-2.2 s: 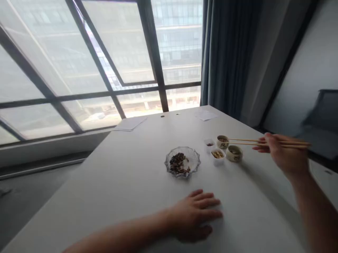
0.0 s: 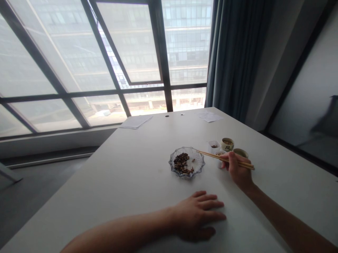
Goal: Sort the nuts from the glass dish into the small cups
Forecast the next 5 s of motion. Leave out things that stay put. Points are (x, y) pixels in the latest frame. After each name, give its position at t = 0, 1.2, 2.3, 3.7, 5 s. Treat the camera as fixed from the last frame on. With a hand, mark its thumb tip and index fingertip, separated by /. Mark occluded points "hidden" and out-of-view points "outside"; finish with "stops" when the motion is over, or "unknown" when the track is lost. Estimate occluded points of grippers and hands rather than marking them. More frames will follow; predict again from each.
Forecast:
pair of wooden chopsticks: (226, 159) (214, 165) (233, 154) (211, 163) (237, 150)
right hand: (229, 152)/(220, 158) (216, 157)/(211, 165) (239, 146)/(229, 151) (212, 159)/(210, 167) (241, 145)/(234, 150)

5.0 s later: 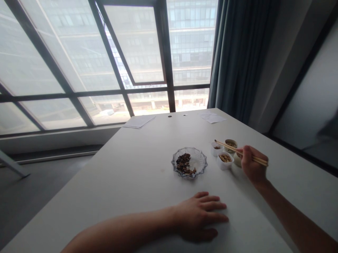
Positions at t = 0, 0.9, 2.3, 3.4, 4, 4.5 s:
pair of wooden chopsticks: (241, 152) (212, 163) (219, 163) (214, 168) (216, 167) (273, 150)
right hand: (245, 146)/(237, 152) (211, 162)/(210, 167) (220, 158)/(217, 165) (215, 164)/(215, 174) (221, 157)/(216, 167) (285, 139)/(269, 148)

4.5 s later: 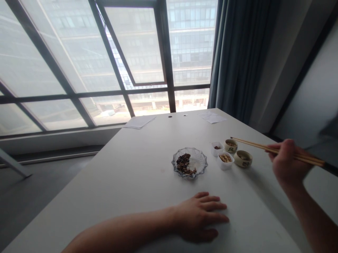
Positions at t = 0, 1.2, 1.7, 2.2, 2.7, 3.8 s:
pair of wooden chopsticks: (274, 150) (261, 154) (214, 167) (213, 166) (213, 167) (249, 151)
right hand: (285, 138)/(270, 148) (264, 142)/(256, 150) (214, 164)/(211, 170) (213, 160)/(210, 167) (214, 159)/(211, 169) (250, 143)/(244, 149)

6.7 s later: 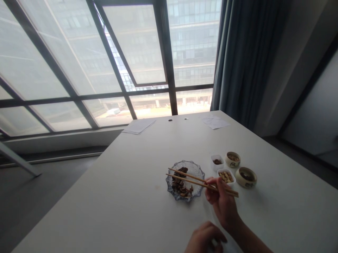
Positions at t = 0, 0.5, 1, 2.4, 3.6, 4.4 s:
pair of wooden chopsticks: (203, 183) (203, 196) (212, 190) (210, 191) (250, 167) (202, 190)
left hand: (225, 248)/(226, 243) (209, 213)/(215, 219) outside outside (213, 243)/outside (214, 243)/outside
right hand: (220, 178)/(209, 184) (221, 192)/(211, 197) (224, 190)/(213, 189) (219, 181)/(209, 190) (251, 157)/(244, 163) (205, 185)/(198, 191)

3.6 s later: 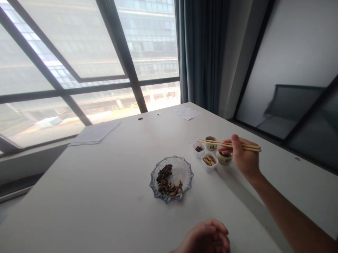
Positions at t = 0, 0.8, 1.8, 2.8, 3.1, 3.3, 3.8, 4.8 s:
pair of wooden chopsticks: (230, 145) (192, 183) (260, 148) (192, 180) (190, 180) (190, 181) (226, 155) (189, 178)
right hand: (230, 135)/(223, 143) (195, 177)/(189, 185) (270, 136)/(254, 146) (194, 175)/(189, 181) (193, 173)/(187, 179) (193, 172)/(187, 179) (231, 147)/(222, 152) (190, 175)/(185, 179)

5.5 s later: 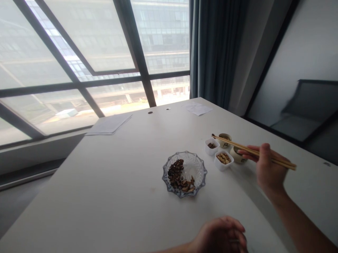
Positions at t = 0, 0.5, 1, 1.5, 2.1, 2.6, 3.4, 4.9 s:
pair of wooden chopsticks: (252, 152) (249, 153) (211, 173) (206, 175) (244, 156) (247, 155) (207, 173) (218, 170)
right hand: (262, 142)/(248, 148) (257, 145)/(244, 148) (212, 168)/(206, 173) (207, 172)/(201, 179) (248, 150)/(237, 152) (252, 148)/(240, 149) (207, 172)/(201, 177) (218, 165)/(213, 170)

